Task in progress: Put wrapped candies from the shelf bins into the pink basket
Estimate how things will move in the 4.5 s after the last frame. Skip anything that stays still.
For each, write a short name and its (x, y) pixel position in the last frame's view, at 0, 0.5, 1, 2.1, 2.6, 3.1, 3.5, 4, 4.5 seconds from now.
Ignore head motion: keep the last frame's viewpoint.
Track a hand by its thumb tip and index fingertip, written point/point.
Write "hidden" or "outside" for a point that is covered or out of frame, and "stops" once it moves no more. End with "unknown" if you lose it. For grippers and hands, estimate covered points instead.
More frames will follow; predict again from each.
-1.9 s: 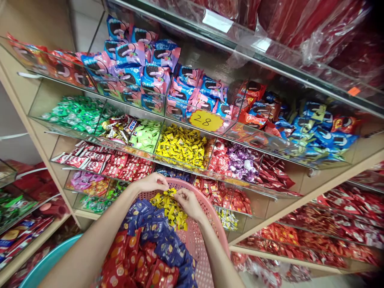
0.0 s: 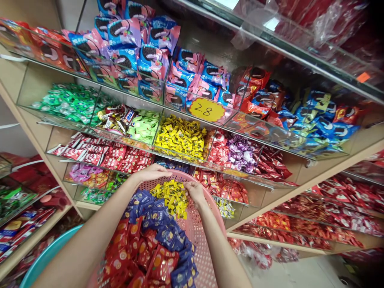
pink plastic basket: (161, 236) (164, 229) (165, 227) (165, 229) (164, 231) stops
yellow wrapped candy: hidden hidden hidden (174, 175) (172, 180) (170, 180) (169, 179) (172, 178) (179, 182)
right hand: (184, 182)/(184, 186) (184, 180)/(187, 189) (197, 146)/(191, 149) (179, 173)/(176, 171) (176, 180)/(175, 180) (174, 177)/(174, 179) (173, 176)/(172, 176) (175, 176)/(175, 177) (181, 183)/(183, 180)

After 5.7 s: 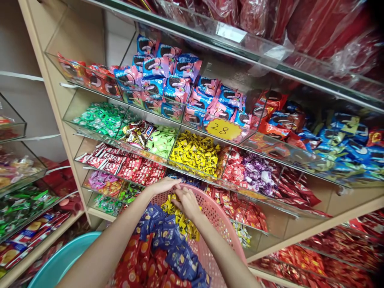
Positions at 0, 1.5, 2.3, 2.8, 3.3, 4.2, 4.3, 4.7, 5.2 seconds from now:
pink plastic basket: (177, 246) (177, 231) (177, 228) (176, 235) (177, 238) (179, 239) (179, 240) (177, 242) (176, 247)
yellow wrapped candy: hidden hidden hidden (187, 150) (184, 185) (181, 189) stops
left hand: (181, 180)/(182, 189) (181, 178)/(180, 190) (179, 178)/(178, 191) (180, 178)/(179, 191) (182, 188)/(178, 195) (179, 195)/(176, 196) stops
right hand: (173, 201)/(173, 195) (184, 186)/(187, 190) (176, 149)/(173, 149) (192, 154)/(188, 148) (187, 187)/(187, 183) (186, 188)/(184, 188) stops

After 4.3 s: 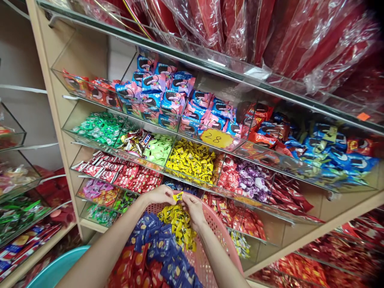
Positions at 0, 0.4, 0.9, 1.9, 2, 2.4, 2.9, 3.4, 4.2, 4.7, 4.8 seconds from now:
pink plastic basket: (175, 250) (173, 253) (172, 258) (171, 262) (170, 263) (169, 265) (168, 266) (169, 267) (174, 249) (176, 243) (176, 243)
right hand: (183, 196)/(181, 197) (184, 197)/(181, 198) (185, 196)/(183, 197) (199, 227)/(199, 227) (197, 227)/(197, 227) (194, 225)/(195, 225) (191, 228)/(192, 225) (184, 225)/(191, 227) (182, 163)/(184, 165) (173, 159)/(176, 161) (176, 158)/(180, 159)

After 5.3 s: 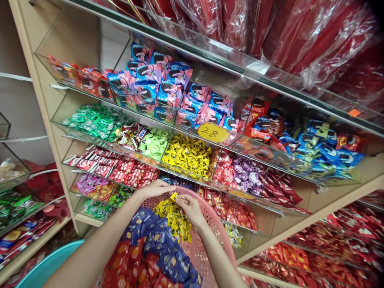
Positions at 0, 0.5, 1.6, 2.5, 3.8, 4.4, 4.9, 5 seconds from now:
pink plastic basket: (169, 247) (166, 252) (166, 251) (166, 251) (166, 254) stops
left hand: (175, 188)/(173, 196) (172, 198)/(171, 199) (173, 198)/(171, 199) (173, 195)/(172, 196) (171, 202)/(170, 202) (174, 199)/(175, 199) (176, 197)/(174, 200) (176, 196)/(174, 200)
right hand: (177, 199)/(176, 199) (175, 203)/(173, 202) (180, 200)/(177, 202) (180, 199)/(177, 200) (175, 199)/(173, 194) (194, 212)/(194, 205) (192, 211)/(194, 207) (193, 209)/(195, 207)

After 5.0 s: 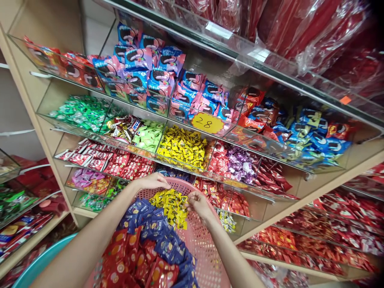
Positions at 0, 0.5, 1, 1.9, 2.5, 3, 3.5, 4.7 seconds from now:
pink plastic basket: (161, 241) (161, 242) (160, 239) (162, 233) (164, 227) (164, 227) (162, 235) (162, 239)
yellow wrapped candy: hidden hidden hidden hidden hidden (173, 143) (170, 192) (169, 191)
right hand: (188, 199)/(190, 197) (191, 201)/(192, 199) (186, 199)/(187, 195) (189, 195)/(186, 191) (168, 145)/(177, 145) (170, 145)/(175, 148) (173, 189)/(169, 196) (169, 199)/(173, 203)

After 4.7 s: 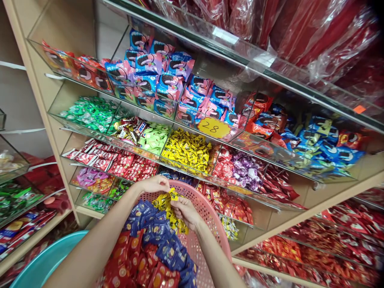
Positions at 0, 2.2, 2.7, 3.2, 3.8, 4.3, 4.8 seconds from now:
pink plastic basket: (164, 243) (164, 250) (165, 245) (167, 241) (170, 229) (169, 229) (169, 232)

